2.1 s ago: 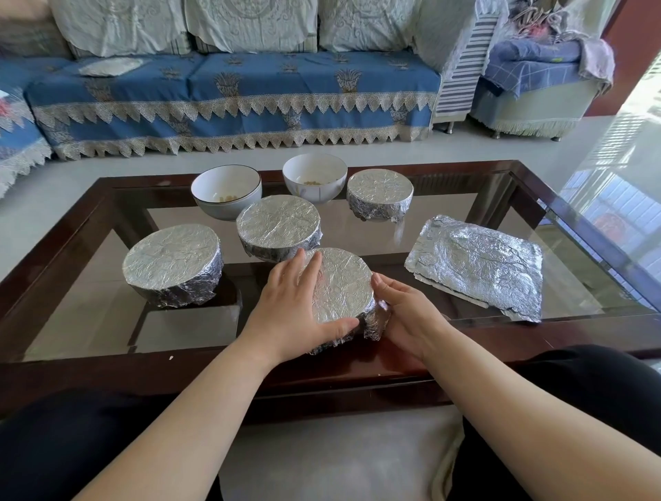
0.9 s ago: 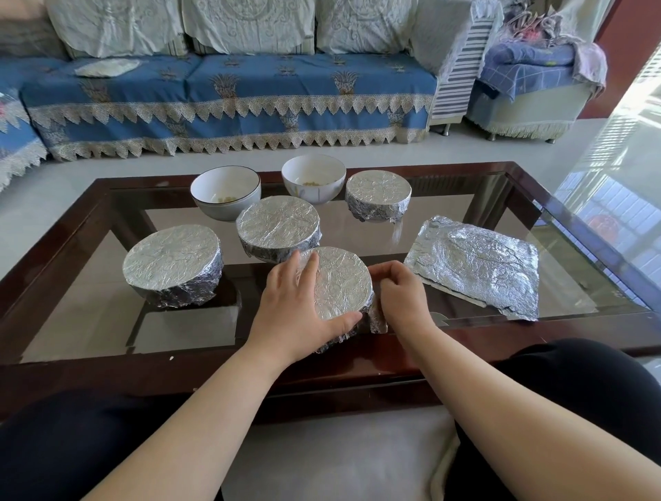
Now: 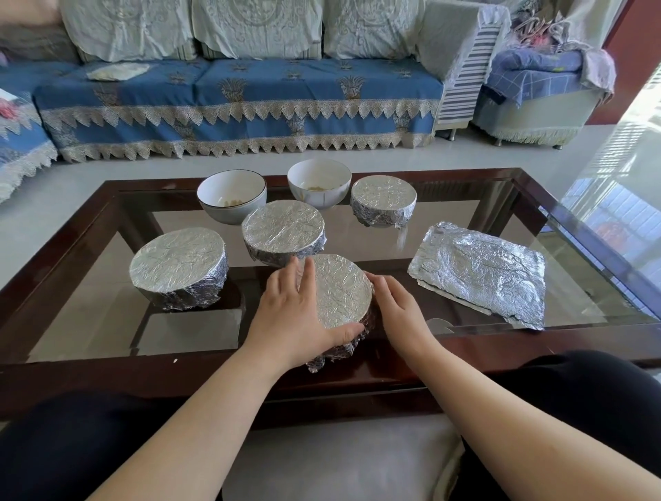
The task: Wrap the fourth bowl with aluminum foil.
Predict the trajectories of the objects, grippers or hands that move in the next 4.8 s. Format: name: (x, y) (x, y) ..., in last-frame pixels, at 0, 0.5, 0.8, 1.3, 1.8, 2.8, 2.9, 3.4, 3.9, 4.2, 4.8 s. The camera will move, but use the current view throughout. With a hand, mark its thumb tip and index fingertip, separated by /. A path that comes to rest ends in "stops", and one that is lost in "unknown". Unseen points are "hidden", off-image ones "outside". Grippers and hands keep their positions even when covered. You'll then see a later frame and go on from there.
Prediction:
left hand: (360, 323)/(304, 250) (357, 320)/(306, 249) (357, 319)/(306, 248) (357, 319)/(306, 249) (358, 319)/(309, 248) (358, 318)/(308, 250) (358, 318)/(309, 250) (358, 320)/(301, 256) (354, 337)/(320, 256) stops
right hand: (374, 276)/(358, 274) (362, 280)/(354, 283) (364, 278)/(354, 284) (363, 275)/(356, 282) (362, 280)/(355, 283) (370, 282)/(349, 296) (369, 281)/(349, 292) (356, 282)/(353, 277) (356, 277)/(354, 280) (369, 280)/(360, 289) (372, 292)/(364, 298)

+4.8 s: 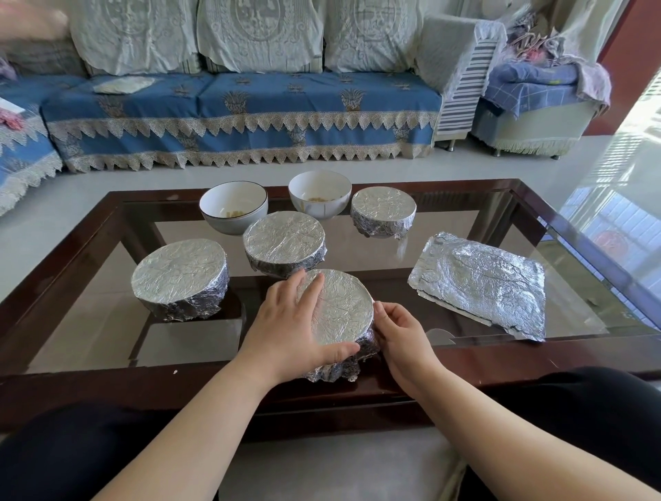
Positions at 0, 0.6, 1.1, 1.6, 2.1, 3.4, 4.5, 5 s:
left hand: (355, 346)/(317, 269) (358, 347)/(316, 267) (356, 342)/(316, 267) (368, 334)/(311, 270) (347, 360)/(320, 266) (355, 349)/(327, 273) (358, 345)/(324, 271) (369, 335)/(318, 271)
right hand: (373, 303)/(365, 310) (370, 297)/(374, 312) (363, 303)/(364, 299) (376, 287)/(362, 296) (359, 301)/(359, 298) (371, 298)/(369, 313) (386, 313)/(368, 307) (366, 295)/(367, 293)

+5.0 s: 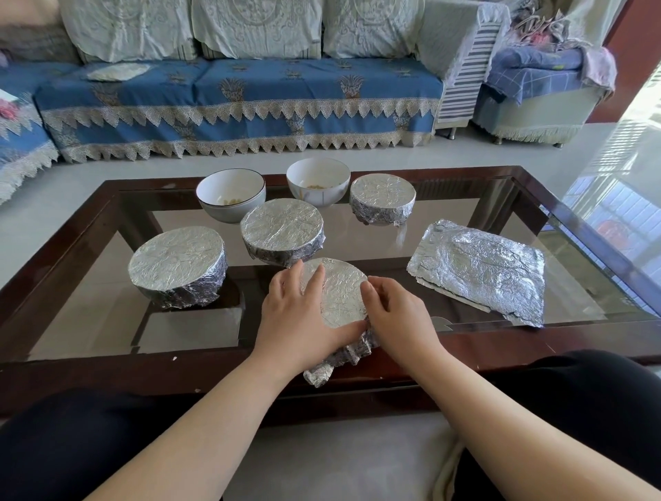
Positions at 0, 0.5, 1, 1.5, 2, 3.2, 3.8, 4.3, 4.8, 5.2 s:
left hand: (367, 320)/(316, 257) (358, 337)/(305, 257) stops
right hand: (364, 282)/(365, 279) (363, 289)/(363, 275) (370, 279)/(358, 270) (375, 288)/(365, 291) (370, 284)/(364, 291) (371, 280)/(376, 307) (367, 286)/(358, 302) (366, 270)/(364, 283) (378, 288)/(364, 284) (376, 287)/(376, 308)

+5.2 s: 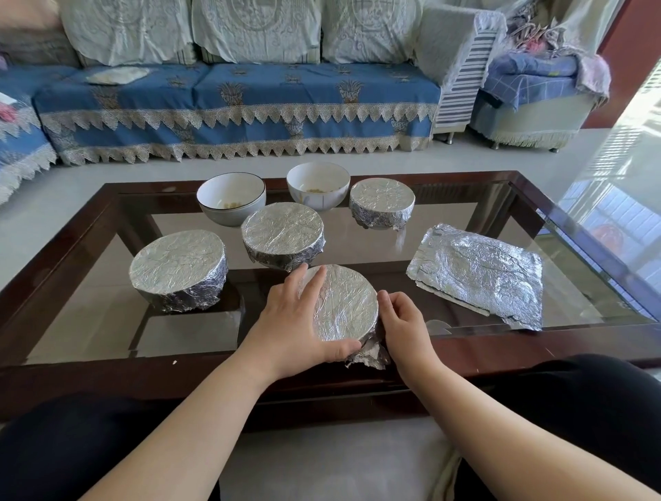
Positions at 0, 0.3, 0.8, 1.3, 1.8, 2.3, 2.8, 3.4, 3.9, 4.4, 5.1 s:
left hand: (358, 345)/(323, 261) (360, 346)/(322, 262) (358, 344)/(322, 261) (361, 341)/(324, 260) (367, 335)/(318, 261) (363, 332)/(308, 259) (365, 334)/(301, 263) (354, 335)/(314, 256) stops
right hand: (376, 291)/(376, 312) (376, 287)/(375, 304) (369, 294)/(367, 291) (374, 287)/(374, 289) (381, 285)/(367, 299) (369, 285)/(365, 287) (369, 282)/(374, 312) (367, 286)/(359, 296) (363, 279)/(358, 298) (363, 284)/(358, 294) (369, 287)/(364, 300)

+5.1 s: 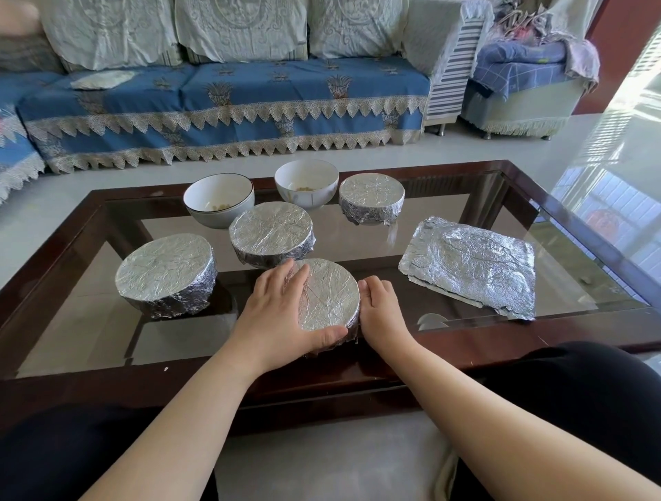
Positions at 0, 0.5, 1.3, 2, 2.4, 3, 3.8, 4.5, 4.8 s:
left hand: (344, 332)/(304, 258) (341, 329)/(304, 259) (341, 326)/(302, 259) (343, 320)/(298, 259) (346, 316)/(292, 257) (334, 338)/(291, 254) stops
right hand: (361, 284)/(356, 298) (357, 288)/(351, 292) (358, 271)/(352, 306) (352, 285)/(350, 270) (351, 281)/(343, 285) (353, 289)/(339, 285) (349, 296)/(341, 305) (347, 323)/(339, 298) (356, 325)/(342, 293)

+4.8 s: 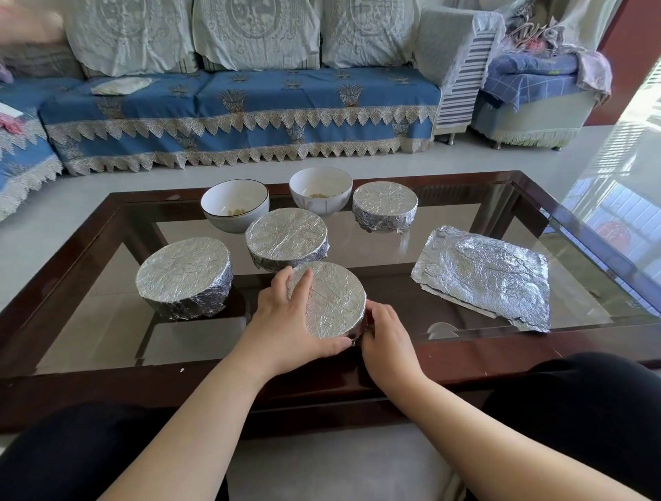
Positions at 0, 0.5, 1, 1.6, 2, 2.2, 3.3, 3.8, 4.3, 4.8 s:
foil-covered bowl: (326, 305) (328, 304) (326, 304) (330, 302) (330, 303) (330, 303) (328, 302) (327, 302) (338, 304) (347, 302)
right hand: (369, 332)/(356, 299) (366, 337)/(371, 296) (375, 335)/(355, 310) (373, 288)/(371, 310) (365, 287)/(371, 304) (366, 289)/(364, 299) (370, 309)/(365, 311) (369, 308)/(345, 312) (377, 297)/(367, 306) (389, 275)/(376, 309)

